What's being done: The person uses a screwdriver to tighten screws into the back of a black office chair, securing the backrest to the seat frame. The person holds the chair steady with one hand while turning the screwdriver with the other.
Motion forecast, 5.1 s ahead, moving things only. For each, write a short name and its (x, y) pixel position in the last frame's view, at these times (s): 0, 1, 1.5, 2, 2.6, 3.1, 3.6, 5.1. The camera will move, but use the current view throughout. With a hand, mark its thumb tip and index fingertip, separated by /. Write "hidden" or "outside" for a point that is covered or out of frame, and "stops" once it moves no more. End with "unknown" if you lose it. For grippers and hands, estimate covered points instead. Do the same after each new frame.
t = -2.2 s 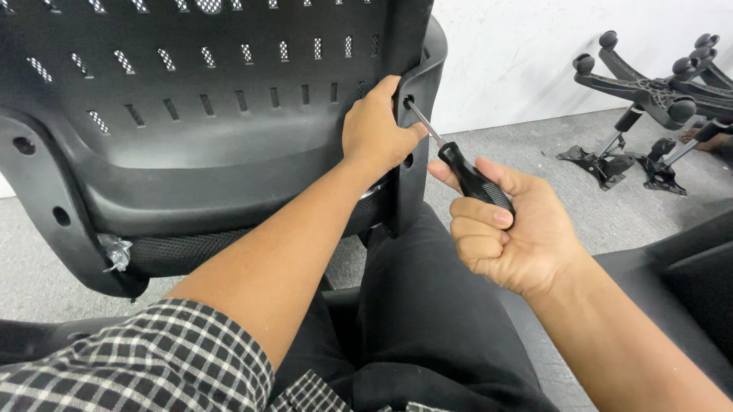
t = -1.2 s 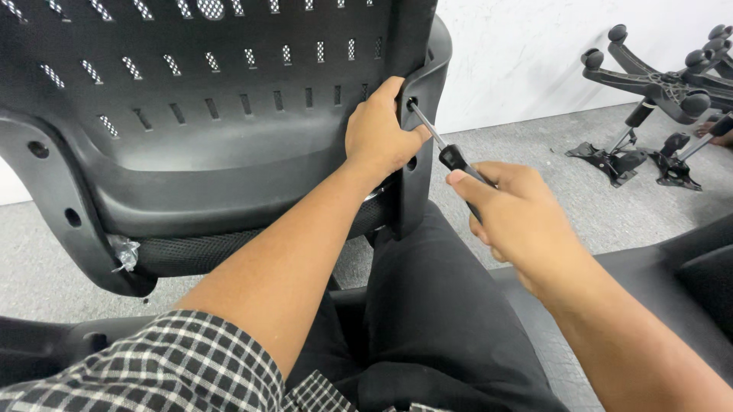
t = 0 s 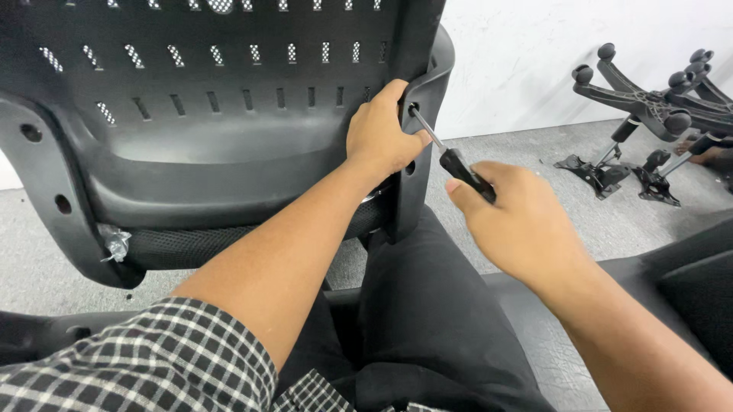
left hand: (426, 138)/(405, 94) (434, 141)/(402, 89) (437, 138)/(406, 88) (433, 140)/(406, 93) (432, 141)/(405, 94) (441, 152)/(416, 108) (432, 148)/(405, 94) (430, 152)/(398, 92)
right hand: (451, 183)/(467, 208) (460, 184)/(476, 196) (472, 175)/(446, 191) (479, 172)/(443, 187) (458, 194)/(482, 197) (491, 165)/(445, 179) (482, 167)/(450, 188) (477, 170)/(461, 197)

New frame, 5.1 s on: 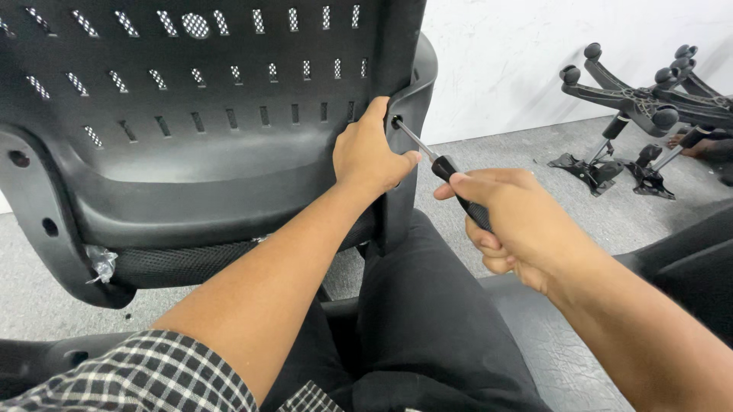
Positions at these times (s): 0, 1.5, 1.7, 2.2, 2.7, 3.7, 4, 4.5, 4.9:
black-handled screwdriver: (447, 172) (443, 175) (441, 177) (453, 172) (450, 163) (451, 171) (450, 157) (445, 167) (450, 179)
left hand: (416, 158)/(381, 100) (416, 162)/(381, 105) (415, 163)/(382, 106) (416, 162)/(383, 105) (415, 161)/(380, 104) (416, 147)/(395, 119) (414, 147)/(396, 119) (413, 147)/(397, 121) (413, 148)/(398, 127)
right hand: (461, 176)/(446, 203) (447, 200)/(467, 197) (445, 205)/(464, 203) (479, 166)/(464, 181) (461, 187)/(455, 150) (472, 167)/(453, 166) (462, 165)/(449, 148) (464, 174)/(457, 157) (465, 171)/(449, 174)

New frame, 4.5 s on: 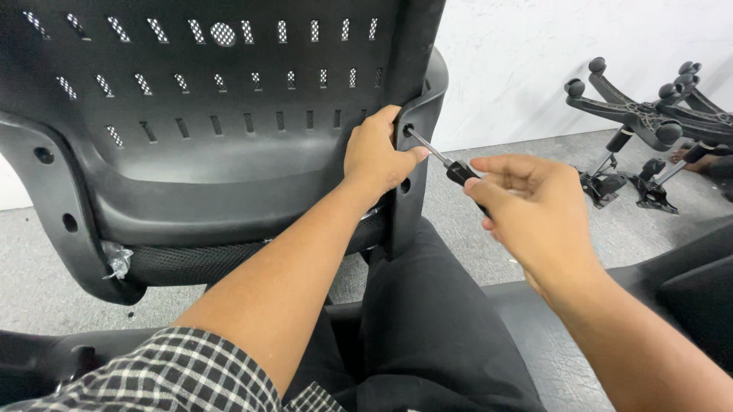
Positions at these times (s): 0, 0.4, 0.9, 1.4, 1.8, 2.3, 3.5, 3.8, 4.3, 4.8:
right hand: (476, 180)/(470, 164) (477, 178)/(460, 180) (469, 196)/(466, 167) (504, 179)/(471, 183) (485, 175)/(468, 179) (488, 189)/(464, 148) (459, 195)/(466, 173) (477, 180)/(471, 184) (483, 191)/(466, 200) (460, 194)/(467, 168)

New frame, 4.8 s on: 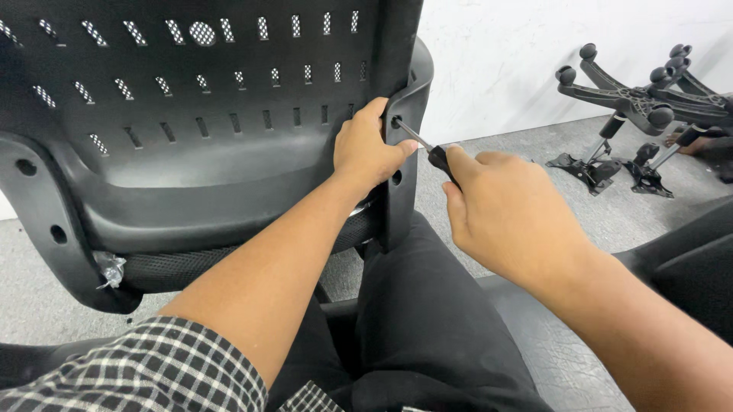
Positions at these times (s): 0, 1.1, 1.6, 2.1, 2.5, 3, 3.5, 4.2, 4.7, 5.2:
black-handled screwdriver: (439, 158) (445, 163) (443, 169) (444, 168) (438, 150) (453, 162) (452, 153) (452, 148) (455, 154) (453, 156)
right hand: (450, 187)/(455, 159) (456, 183)/(456, 165) (467, 183)/(453, 184) (471, 173)/(453, 184) (456, 184)/(443, 154) (502, 142)/(465, 161) (462, 185)/(460, 143) (467, 179)/(467, 145) (464, 177)/(467, 148) (466, 173)/(464, 154)

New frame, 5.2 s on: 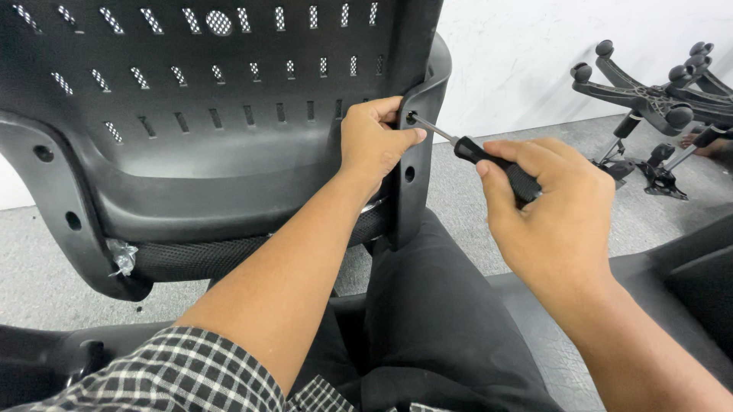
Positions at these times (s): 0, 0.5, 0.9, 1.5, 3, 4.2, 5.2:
black-handled screwdriver: (473, 152) (468, 151) (469, 148) (471, 146) (474, 139) (481, 157) (494, 188)
left hand: (422, 138)/(422, 113) (424, 137)/(423, 111) (424, 137)/(422, 114) (422, 137)/(421, 112) (422, 134)/(420, 107) (421, 135)/(420, 114) (437, 136)/(406, 120)
right hand: (486, 170)/(485, 150) (491, 154)/(487, 148) (473, 168)/(477, 149) (475, 165)/(481, 139) (486, 163)/(486, 130) (497, 167)/(505, 148) (492, 218)/(502, 186)

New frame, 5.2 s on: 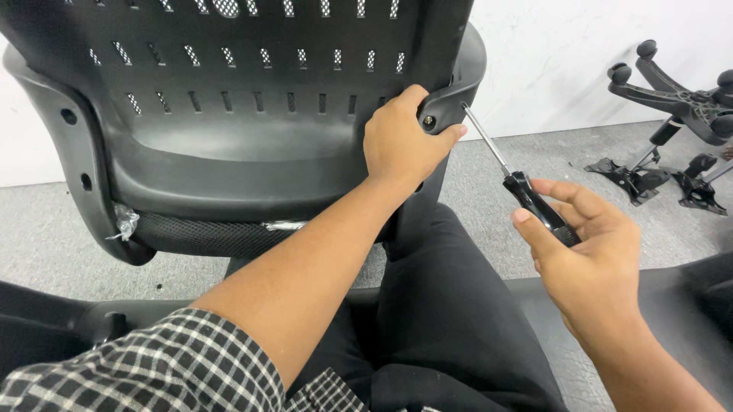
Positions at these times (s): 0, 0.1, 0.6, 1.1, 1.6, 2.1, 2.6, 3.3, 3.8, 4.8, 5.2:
black-handled screwdriver: (521, 188) (522, 179) (474, 111) (428, 87) (408, 69) (401, 64) stops
black office chair: (250, 140) (252, 140) (264, 139) stops
left hand: (463, 130)/(431, 112) (463, 130)/(428, 119) (469, 132)/(423, 131) (463, 123)/(431, 116) (468, 129)/(434, 137) (474, 132)/(432, 127) (466, 134)/(431, 123) (466, 140)/(428, 138) (466, 139)/(435, 124) (464, 136)/(428, 140) (461, 139)/(436, 134)
right hand: (517, 219)/(529, 186) (519, 210)/(530, 177) (482, 145)/(492, 108) (448, 109)/(453, 90) (431, 92)/(454, 74) (421, 87)/(448, 74) stops

